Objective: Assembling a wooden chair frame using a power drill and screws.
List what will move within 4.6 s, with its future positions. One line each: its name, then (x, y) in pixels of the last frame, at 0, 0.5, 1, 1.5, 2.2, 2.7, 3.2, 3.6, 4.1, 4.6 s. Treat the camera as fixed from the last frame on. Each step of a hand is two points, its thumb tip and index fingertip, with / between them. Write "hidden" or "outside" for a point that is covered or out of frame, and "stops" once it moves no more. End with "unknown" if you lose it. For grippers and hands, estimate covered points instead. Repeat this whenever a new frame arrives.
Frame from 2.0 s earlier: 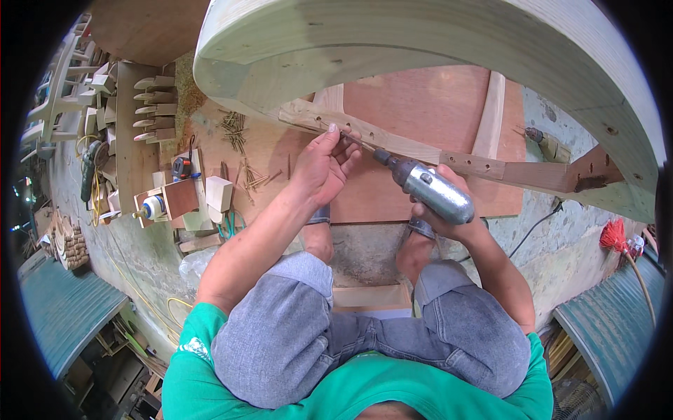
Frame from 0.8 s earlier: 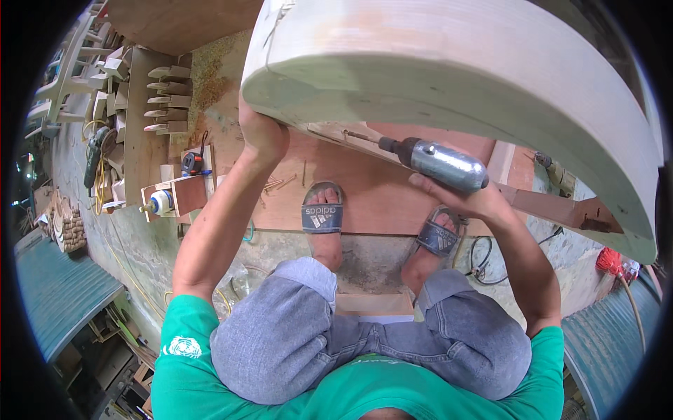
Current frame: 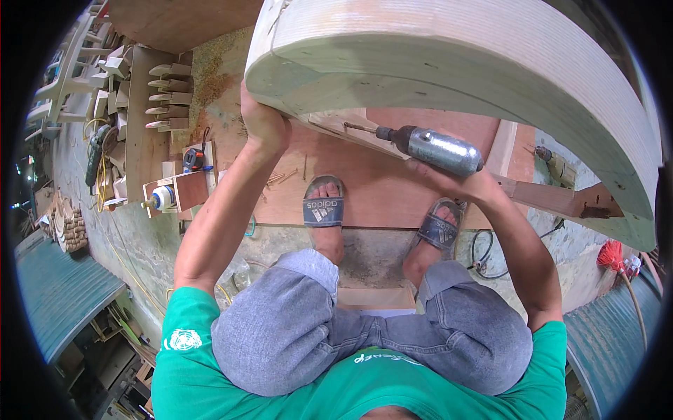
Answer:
silver pneumatic screwdriver: (437, 150) (432, 155) (432, 151) (433, 150) (457, 197) (412, 218) (408, 219) (405, 219) (411, 217) (461, 209)
brass wood screw: hidden hidden hidden hidden hidden hidden hidden (372, 124) (379, 138) (385, 149)
left hand: (250, 72)/(274, 52) (246, 74)/(264, 53) (248, 72)/(265, 53) (249, 82)/(265, 66) (393, 164)/(403, 174) (311, 174)/(308, 172) (322, 172)/(322, 162) (370, 124)/(375, 116) (380, 145)/(390, 139) (384, 141)/(387, 135)
right hand: (412, 169)/(412, 147) (409, 176)/(409, 146) (408, 169)/(408, 140) (409, 172)/(411, 143) (441, 212)/(445, 182) (406, 234)/(415, 213) (403, 235)/(411, 212) (400, 234)/(408, 214) (406, 234)/(413, 212) (443, 222)/(450, 204)

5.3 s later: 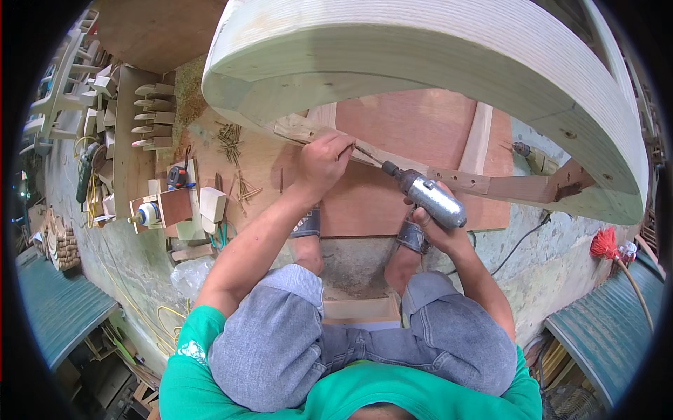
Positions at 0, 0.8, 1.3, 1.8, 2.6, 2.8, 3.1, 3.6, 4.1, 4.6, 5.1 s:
silver pneumatic screwdriver: (431, 197) (434, 182) (440, 148) (427, 175) (385, 253) (379, 260) (383, 254) (386, 251) (383, 247) (378, 239) (380, 236)
wooden chair frame: (426, 73) (426, 73) (426, 73) (447, 74) (358, 222) (353, 221) (351, 219) (363, 227) stops
brass wood screw: (350, 145) (352, 145) (352, 141) (345, 155) (332, 179) stops
left hand: (351, 146)/(353, 140) (352, 147)/(354, 140) (350, 145)/(354, 139) (450, 111)/outside (303, 357)/(332, 349) (303, 359)/(334, 349) (321, 350)/(336, 348) (312, 351)/(329, 349) (308, 353)/(326, 352) (328, 356)/(330, 351) (322, 357)/(327, 354)
right hand: (412, 212)/(415, 195) (416, 199)/(425, 176) (424, 162)/(421, 157) (409, 194)/(408, 171) (393, 260)/(393, 238) (391, 263)/(388, 241) (393, 255)/(391, 235) (396, 246)/(391, 227) (393, 248)/(388, 221) (385, 239)/(383, 221) (392, 236)/(389, 219)

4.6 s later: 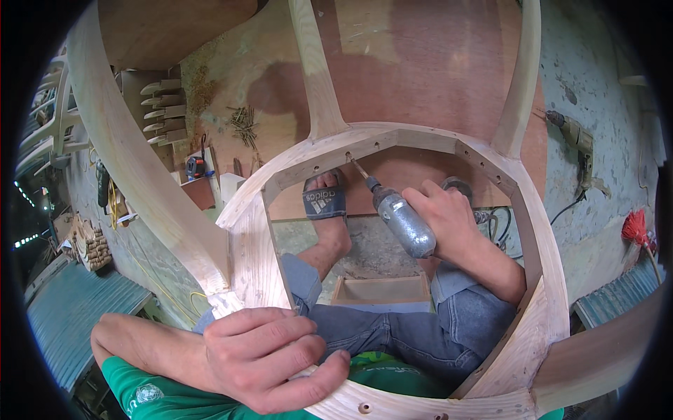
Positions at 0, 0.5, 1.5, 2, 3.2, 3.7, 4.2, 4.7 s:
silver pneumatic screwdriver: (404, 222) (407, 218) (406, 215) (417, 206) (404, 230) (406, 227) (413, 204) (409, 195)
wooden chair frame: (379, 210) (384, 215) (391, 236) (373, 231) (379, 232) (382, 230) (382, 227) (377, 228)
left hand: (339, 359)/(338, 358) (332, 360)/(335, 361) (325, 359)/(342, 361) (340, 357)/(348, 359) (342, 355)/(351, 358) (333, 357)/(352, 359) (345, 356)/(353, 361) (332, 356)/(355, 355)
right hand: (412, 221)/(409, 202) (419, 218)/(416, 198) (418, 210)/(417, 195) (396, 216)/(404, 199) (414, 220)/(408, 210) (416, 216)/(411, 207) (400, 220)/(408, 200) (394, 211)/(405, 191)

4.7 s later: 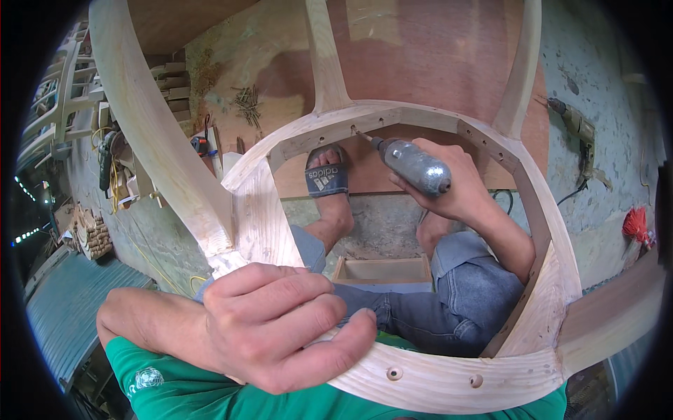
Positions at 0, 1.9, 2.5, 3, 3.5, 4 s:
silver pneumatic screwdriver: (414, 166) (464, 74) (475, 75) (498, 124) (466, 157) (464, 159)
wooden chair frame: (384, 189) hidden (493, 94) (473, 22) stops
right hand: (399, 182)/(411, 162) (447, 75)/(446, 75) (458, 75)/(458, 78) (502, 129)/(481, 112) (477, 179)/(459, 144) (473, 179)/(450, 142)

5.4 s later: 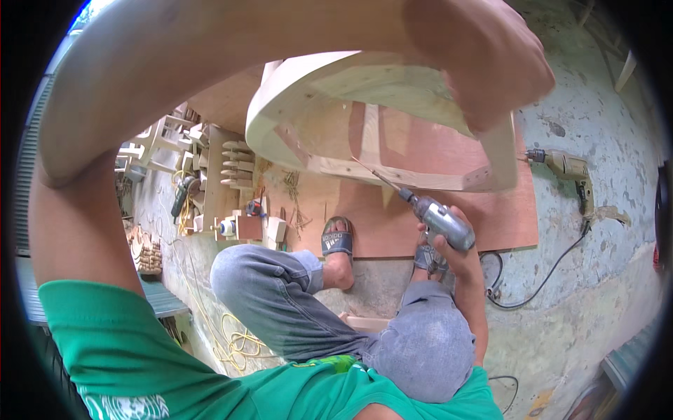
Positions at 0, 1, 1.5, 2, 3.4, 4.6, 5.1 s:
silver pneumatic screwdriver: (442, 222) (421, 204) (418, 195) (389, 135) (403, 158) (390, 151) (387, 151)
wooden chair frame: (384, 115) (350, 103) (343, 105) (341, 112) (353, 128) (342, 118) (341, 120)
brass wood screw: (361, 163) (349, 165) (351, 164) (335, 155) hidden hidden hidden
left hand: (477, 102)/(466, 80) (254, 141)/(244, 107) (259, 135)/(248, 96) (270, 159)/(263, 150) (301, 175)/(293, 164) (291, 166)/(282, 168) (290, 168)/(282, 169)
right hand: (433, 237)/(436, 207) (408, 219)/(415, 201) (407, 208)/(413, 189) (374, 148)/(391, 139) (377, 170)/(384, 150) (372, 168)/(380, 154) (369, 165)/(378, 151)

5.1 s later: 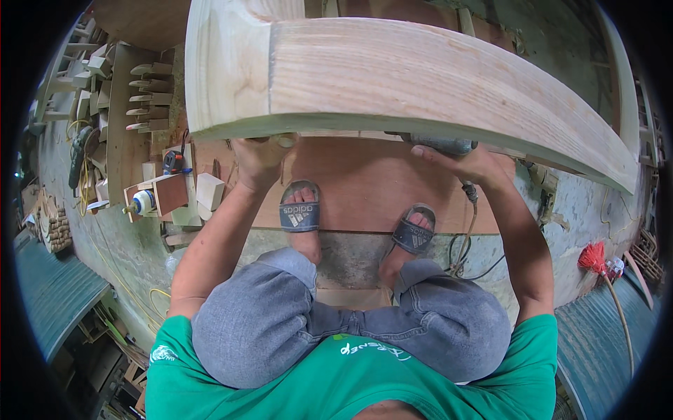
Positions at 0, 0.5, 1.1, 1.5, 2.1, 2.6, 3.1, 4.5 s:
silver pneumatic screwdriver: (442, 144) (441, 144) (442, 143) (442, 145) (443, 142) (449, 187) (421, 215) (409, 218)
left hand: (290, 130)/(279, 130) (283, 133)/(281, 130) (295, 128)/(289, 125) (287, 130)/(276, 125) (298, 127)/(289, 122) (249, 136)/(246, 133) (242, 133)/(239, 127) (239, 131)/(236, 119)
right hand: (418, 155)/(420, 134) (417, 157)/(418, 134) (418, 157)/(419, 135) (417, 157)/(418, 133) (423, 155)/(424, 129) (439, 211)/(443, 181) (411, 232)/(415, 210) (397, 238)/(401, 212)

